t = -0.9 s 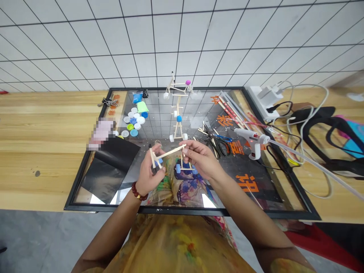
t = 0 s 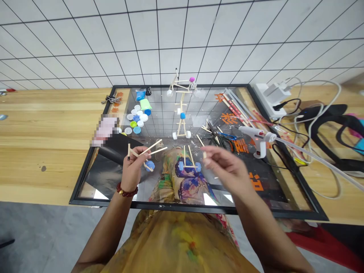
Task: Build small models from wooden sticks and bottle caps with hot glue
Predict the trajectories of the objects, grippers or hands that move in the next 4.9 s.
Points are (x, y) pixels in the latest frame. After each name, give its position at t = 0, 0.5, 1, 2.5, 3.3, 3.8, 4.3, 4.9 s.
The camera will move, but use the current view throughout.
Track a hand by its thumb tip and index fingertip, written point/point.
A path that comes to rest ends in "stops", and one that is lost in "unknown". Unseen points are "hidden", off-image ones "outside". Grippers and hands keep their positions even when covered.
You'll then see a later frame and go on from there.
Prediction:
wooden stick frame with one blue cap wheel: (142, 155) (143, 138) (145, 141) (158, 139) (161, 136) (160, 135) (161, 136) (164, 137)
short wooden stick: (205, 155) (208, 143) (211, 134) hidden (190, 133) stops
left hand: (148, 153)/(148, 151) (150, 134)/(149, 134) (152, 137)/(149, 138) (165, 136)/(164, 136) (168, 134)/(166, 134) (168, 134)/(166, 134) (168, 135)/(167, 135) (171, 136)/(170, 137)
right hand: (204, 159)/(201, 150) (235, 125)/(241, 126) (209, 136)/(209, 131) (203, 116)/(201, 114) (190, 134)/(190, 124) (186, 132)/(189, 125) (189, 130)/(190, 132) (189, 135)/(191, 131)

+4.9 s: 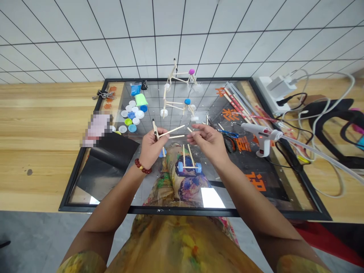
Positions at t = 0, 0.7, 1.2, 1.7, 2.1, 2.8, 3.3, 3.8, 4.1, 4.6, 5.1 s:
wooden stick frame with one blue cap wheel: (161, 136) (163, 137) (162, 137) (142, 129) (152, 133) (159, 131) (164, 128) stops
short wooden stick: (190, 130) (190, 131) (186, 134) (176, 131) stops
left hand: (169, 135)/(168, 135) (171, 136)/(170, 137) (170, 136)/(169, 136) (151, 126)/(149, 126) (159, 131)/(158, 132) (162, 132)/(162, 133) (167, 130)/(166, 132) (164, 131)/(164, 133) (165, 131)/(166, 133) stops
right hand: (189, 133)/(190, 129) (188, 134)/(190, 132) (185, 138)/(184, 135) (180, 132)/(179, 134) (174, 134)/(172, 130) (175, 139)/(178, 138) stops

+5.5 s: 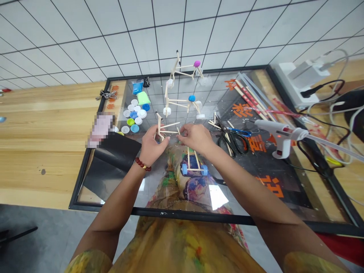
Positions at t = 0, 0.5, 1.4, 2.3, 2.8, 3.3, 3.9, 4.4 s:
short wooden stick: (179, 131) (179, 130) (178, 130) (180, 129) (181, 129) (180, 130) (200, 140) (179, 133)
right hand: (179, 136)/(181, 133) (181, 135)/(181, 134) (182, 134)/(182, 135) (183, 133)/(183, 133) (182, 134)/(185, 132) (182, 134)/(184, 130) (204, 143)/(202, 142) (179, 132)/(182, 131)

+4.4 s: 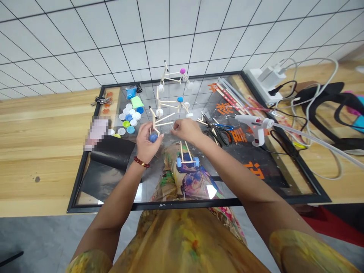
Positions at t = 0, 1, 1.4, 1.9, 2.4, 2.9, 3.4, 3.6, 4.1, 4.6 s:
white hot glue gun: (255, 125) (253, 121) (273, 117) (202, 120) (191, 125) stops
left hand: (161, 135)/(156, 125) (154, 133)/(149, 123) (157, 134)/(152, 124) (158, 135)/(155, 125) (159, 136)/(156, 125) stops
right hand: (172, 132)/(175, 130) (244, 128)/(253, 128) (248, 123)/(245, 122) (199, 127)/(198, 128) (188, 132)/(190, 131) stops

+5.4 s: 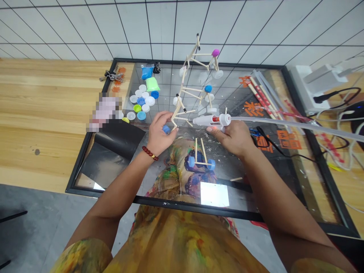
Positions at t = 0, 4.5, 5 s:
right hand: (207, 128)/(214, 134) (203, 130)/(204, 124) (205, 128)/(204, 123)

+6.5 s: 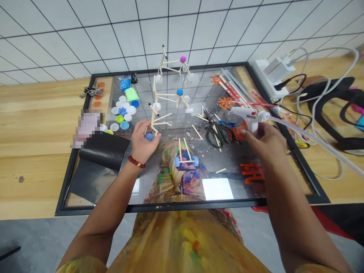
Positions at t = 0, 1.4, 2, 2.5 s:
right hand: (241, 135)/(252, 132) (173, 126)/(173, 126) stops

